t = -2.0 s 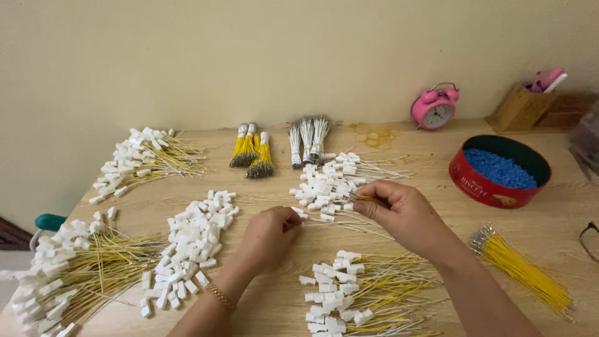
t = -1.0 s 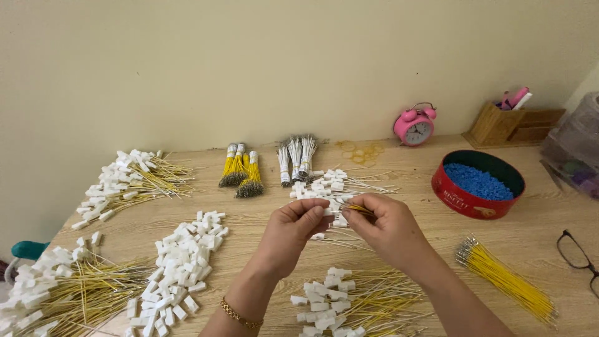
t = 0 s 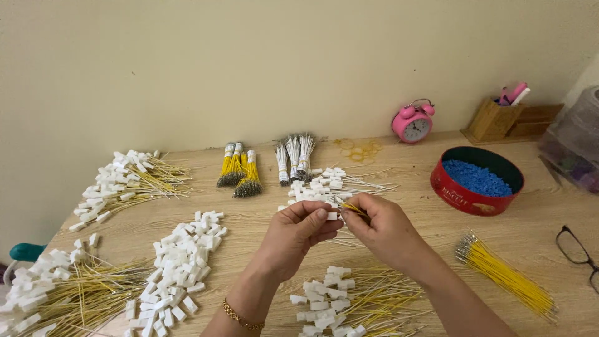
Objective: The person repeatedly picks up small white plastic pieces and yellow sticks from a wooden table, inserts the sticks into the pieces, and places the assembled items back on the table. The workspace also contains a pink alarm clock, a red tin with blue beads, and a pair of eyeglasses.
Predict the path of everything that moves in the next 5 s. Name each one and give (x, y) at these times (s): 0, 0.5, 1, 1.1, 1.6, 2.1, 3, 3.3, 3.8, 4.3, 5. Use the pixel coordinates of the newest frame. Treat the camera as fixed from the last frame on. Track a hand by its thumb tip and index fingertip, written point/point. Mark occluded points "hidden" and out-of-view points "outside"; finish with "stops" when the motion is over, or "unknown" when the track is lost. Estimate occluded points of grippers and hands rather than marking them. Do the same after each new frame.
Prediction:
small bunch of yellow wires: (354, 209) (353, 236) (354, 215) (353, 216) (351, 210) (355, 211) (352, 215) stops
white plastic connector with wire: (332, 215) (324, 253) (320, 269) (320, 269) (320, 269) (320, 269) (320, 269) (320, 269) (320, 269) hidden hidden
white plastic connector with wire: hidden hidden hidden (289, 218) (298, 212) (321, 213) (325, 218) (325, 218) (328, 218) hidden hidden
white plastic connector with wire: hidden hidden hidden hidden hidden hidden hidden hidden hidden (288, 224) (304, 208)
left hand: (322, 211)/(329, 209) (288, 209)/(286, 197) (291, 235)/(292, 227) (287, 232)/(293, 227) (297, 218)/(296, 213) (313, 212)/(319, 206) (315, 213)/(324, 209) (313, 212)/(322, 209) (318, 215)/(325, 211) (288, 225)/(289, 211) (303, 211)/(306, 209)
right hand: (346, 215)/(348, 220) (343, 244)/(347, 245) (339, 219)/(341, 222) (339, 222)/(340, 222) (340, 217)/(341, 219) (344, 219)/(345, 220) (341, 222)/(343, 213) (343, 221)/(344, 220) (340, 223)/(343, 218) (334, 248)/(335, 250) (339, 220)/(340, 222)

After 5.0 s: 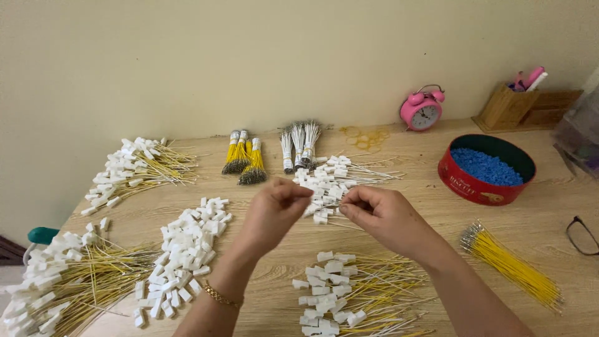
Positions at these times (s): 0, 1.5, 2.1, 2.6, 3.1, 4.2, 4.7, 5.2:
small bunch of yellow wires: (357, 205) (359, 200) (355, 200) (367, 195) (380, 189) (364, 196) (359, 203) (361, 203)
white plastic connector with wire: (309, 198) (334, 205) (337, 205) (331, 266) hidden hidden hidden hidden
left hand: (307, 201)/(311, 199) (323, 203)/(330, 196) (327, 204)/(332, 200) (330, 259)/(334, 256) (344, 210)/(349, 208) (323, 190)/(337, 195) (320, 196)/(335, 200) (322, 199)/(334, 203)
right hand: (344, 210)/(345, 212) (346, 208)/(349, 207) (348, 204)/(352, 207) (381, 173)/(378, 159) (363, 189)/(361, 189) (352, 199)/(355, 198) (347, 206)/(353, 206) (348, 206)/(352, 207)

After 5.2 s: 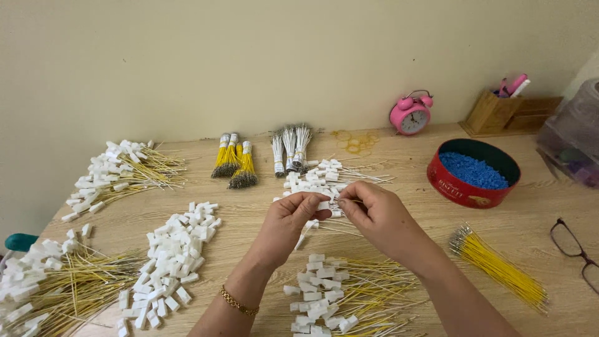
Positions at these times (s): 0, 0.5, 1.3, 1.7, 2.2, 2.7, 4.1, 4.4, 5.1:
small bunch of yellow wires: hidden hidden hidden (474, 241) (505, 199) (373, 184) (353, 191) (347, 192) (370, 170)
white plastic connector with wire: hidden hidden (302, 209) (316, 195) (322, 195) (324, 194) (323, 195) (325, 197) (322, 257)
left hand: (315, 198)/(327, 201) (317, 201)/(329, 205) (310, 216)/(302, 212) (318, 202)/(321, 196) (320, 200)/(324, 195) (327, 201)/(331, 189) (323, 200)/(325, 190) (326, 200)/(329, 192) (328, 260)/(328, 249)
right hand: (341, 204)/(344, 205) (337, 208)/(341, 207) (447, 221)/(448, 220) (473, 246)/(484, 243) (512, 208)/(508, 205) (360, 193)/(355, 192) (340, 201)/(344, 200) (338, 201)/(345, 200) (368, 174)/(370, 166)

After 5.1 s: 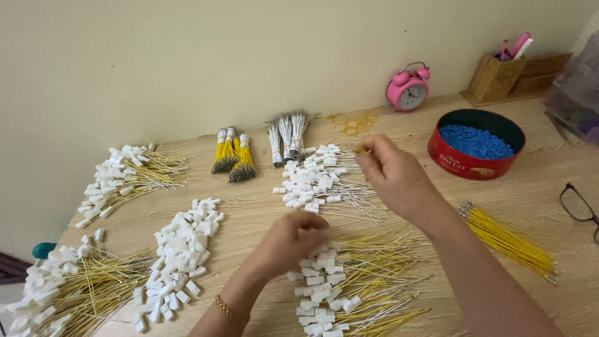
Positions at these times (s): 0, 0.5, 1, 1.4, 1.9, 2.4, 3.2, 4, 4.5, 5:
small bunch of yellow wires: (361, 152) (349, 176) (342, 176) (343, 178) (342, 180) (337, 182) (346, 172) (341, 190) (341, 183) (342, 183)
white plastic connector with wire: hidden (310, 211) (305, 188) (315, 187) (318, 190) (320, 189) hidden hidden hidden hidden
left hand: (329, 247)/(329, 236) (309, 215)/(309, 209) (304, 193)/(306, 186) (309, 188)/(316, 182) (309, 189)/(318, 184) (311, 188)/(319, 185) (309, 214)/(309, 204) (318, 197)/(319, 189) (317, 192)/(320, 190) (308, 187)/(313, 182)
right hand: (359, 156)/(362, 149) (336, 181)/(340, 182) (332, 184)/(336, 183) (334, 188)/(338, 183) (331, 188)/(334, 187) (329, 188)/(335, 188) (337, 177)/(338, 173) (330, 196)/(333, 197) (327, 191)/(330, 190) (331, 192)/(337, 188)

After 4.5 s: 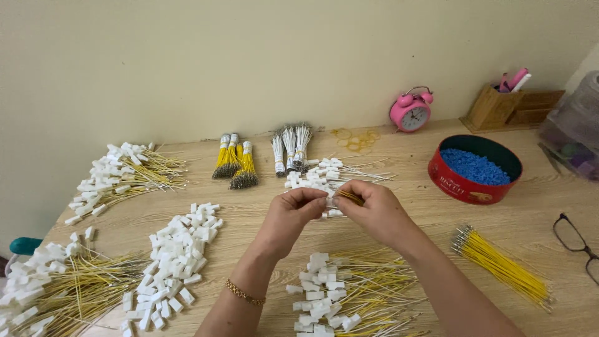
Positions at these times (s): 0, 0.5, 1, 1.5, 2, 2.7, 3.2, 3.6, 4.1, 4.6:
white plastic connector with wire: hidden hidden hidden hidden hidden (319, 215) (328, 194) (328, 201) (325, 195) (331, 200)
left hand: (324, 203)/(327, 202) (315, 198)/(321, 193) (316, 198)/(321, 194) (318, 197)/(322, 192) (320, 198)/(324, 195) (322, 221)/(320, 213) (323, 197)/(324, 197) (326, 199)/(329, 201) (317, 191)/(324, 191) (322, 196)/(329, 194)
right hand: (335, 202)/(337, 202) (340, 204)/(345, 200) (341, 204)/(346, 201) (342, 203)/(346, 203) (340, 202)/(347, 201) (345, 190)/(352, 186) (341, 201)/(341, 203) (341, 198)/(341, 200) (345, 196)/(347, 199) (343, 201)/(348, 202)

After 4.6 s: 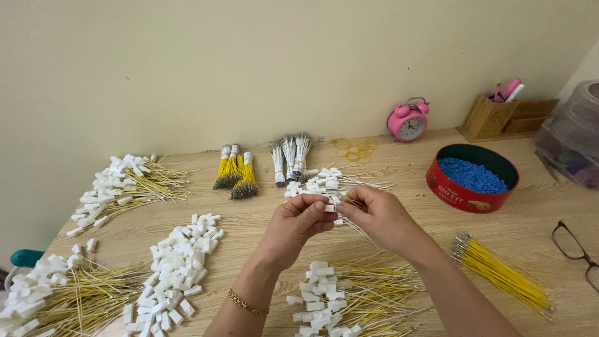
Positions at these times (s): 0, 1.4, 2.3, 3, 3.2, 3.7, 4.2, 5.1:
small bunch of yellow wires: (355, 201) (352, 201) (352, 220) (351, 222) (348, 224) (368, 197) (378, 197) (349, 215)
white plastic connector with wire: hidden (334, 223) (323, 223) (325, 225) (326, 227) (322, 265) hidden hidden
white plastic connector with wire: hidden hidden hidden hidden hidden hidden (318, 190) (318, 221)
left hand: (321, 204)/(328, 202) (333, 228)/(326, 223) (320, 225)/(321, 218) (322, 226)/(323, 221) (323, 230)/(322, 226) (333, 276)/(333, 264) (311, 202)/(316, 200) (321, 230)/(322, 218)
right hand: (341, 209)/(347, 211) (340, 207)/(340, 208) (345, 226)/(346, 219) (344, 228)/(345, 224) (340, 230)/(343, 227) (363, 202)/(363, 202) (365, 199)/(364, 199) (340, 223)/(343, 215)

